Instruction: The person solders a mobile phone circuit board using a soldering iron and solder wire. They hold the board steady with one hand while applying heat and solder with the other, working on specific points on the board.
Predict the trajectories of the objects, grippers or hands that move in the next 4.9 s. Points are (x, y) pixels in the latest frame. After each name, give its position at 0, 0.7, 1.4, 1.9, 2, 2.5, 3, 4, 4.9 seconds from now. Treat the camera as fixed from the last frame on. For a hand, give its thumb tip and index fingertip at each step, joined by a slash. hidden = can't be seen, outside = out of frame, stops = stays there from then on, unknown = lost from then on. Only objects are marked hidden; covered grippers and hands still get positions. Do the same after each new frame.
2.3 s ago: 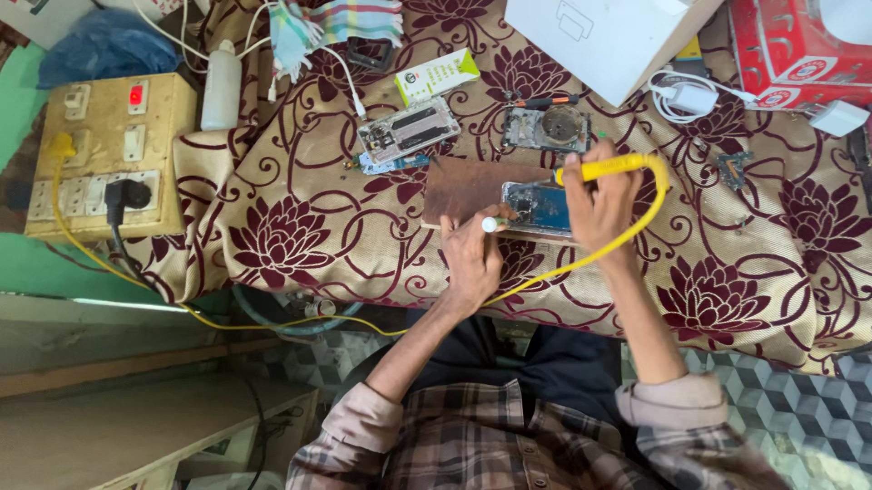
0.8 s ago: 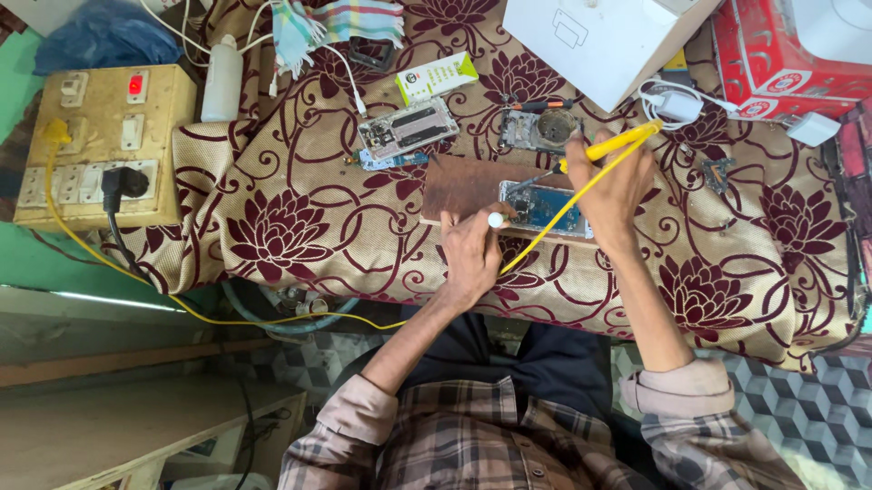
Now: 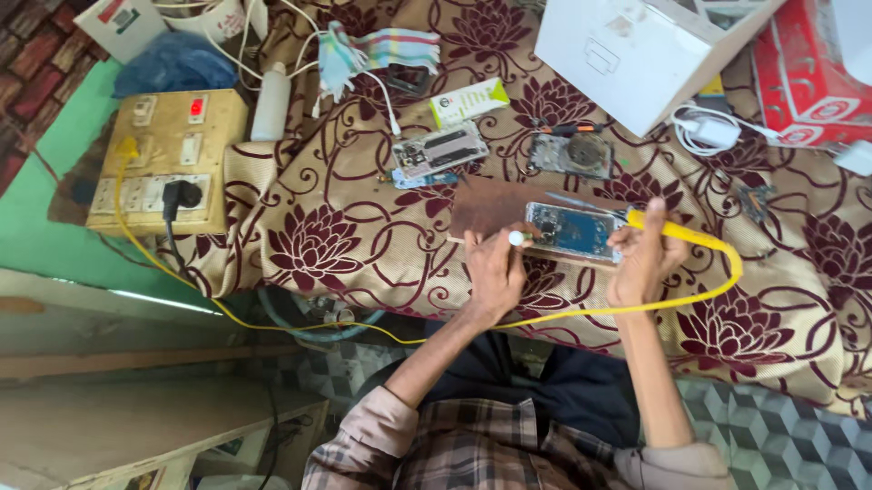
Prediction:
yellow soldering iron: (651, 223) (638, 249) (629, 253) (627, 249) (631, 251) (629, 248) (638, 247) (632, 243) (629, 251)
right hand: (658, 203)/(643, 221) (636, 237)/(625, 241) (628, 239)/(619, 242) (627, 236)/(617, 241) (631, 238)/(620, 240) (628, 234)/(616, 240) (639, 234)/(624, 239) (634, 231)/(620, 239) (630, 237)/(618, 245)

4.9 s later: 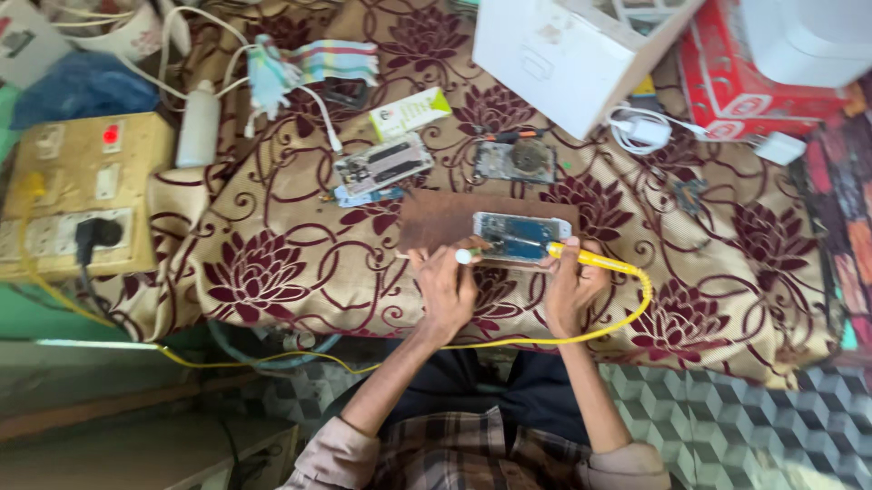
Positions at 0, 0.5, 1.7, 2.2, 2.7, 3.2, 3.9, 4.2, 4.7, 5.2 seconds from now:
yellow soldering iron: (572, 253) (640, 272) (631, 260) (625, 245) (629, 217) (623, 198) (617, 217) (622, 215) (637, 234) (627, 257)
right hand: (572, 240)/(562, 248) (650, 262)/(633, 261) (621, 244)/(619, 263) (609, 235)/(615, 244) (603, 202)/(622, 229) (597, 196)/(614, 213) (585, 203)/(614, 221) (604, 199)/(626, 215) (637, 213)/(642, 243) (636, 237)/(617, 252)

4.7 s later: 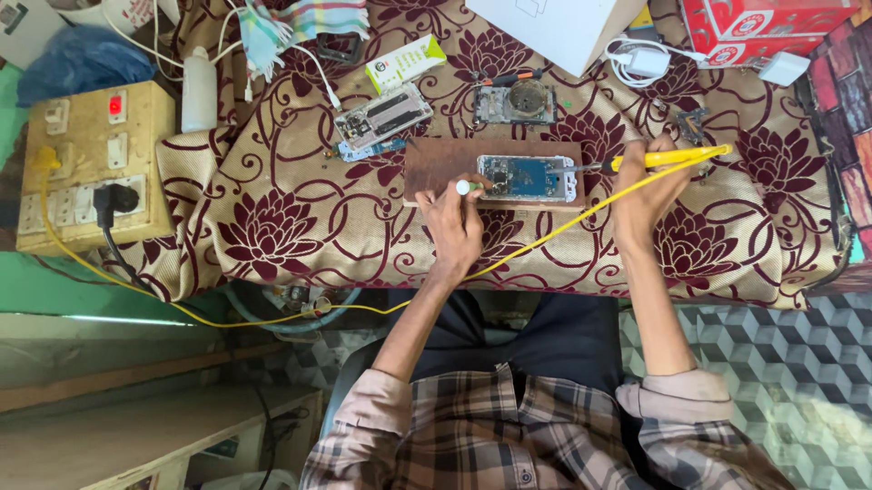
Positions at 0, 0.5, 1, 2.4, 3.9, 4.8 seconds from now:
yellow soldering iron: (638, 161) (631, 192) (580, 200) (560, 204) (579, 196) (576, 197)
right hand: (637, 140)/(643, 168) (639, 172)/(620, 189) (575, 193)/(565, 194) (546, 203)/(553, 194) (573, 190)/(572, 187) (567, 192)/(567, 188)

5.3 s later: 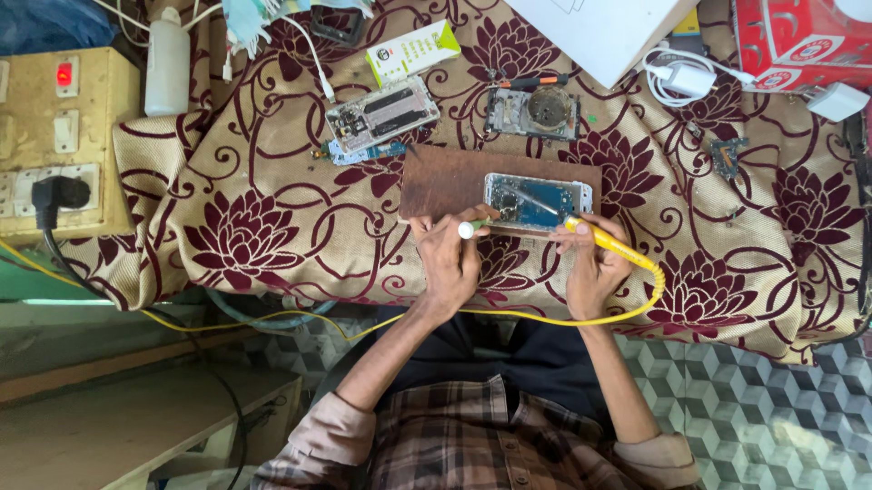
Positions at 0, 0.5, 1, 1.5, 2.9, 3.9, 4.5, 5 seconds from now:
yellow soldering iron: (591, 233) (615, 238) (592, 233) (591, 232) (588, 228) (591, 229) stops
right hand: (583, 225)/(582, 218) (624, 219)/(605, 228) (593, 218)/(586, 221) (593, 218)/(587, 221) (589, 214)/(585, 218) (594, 216)/(588, 218) stops

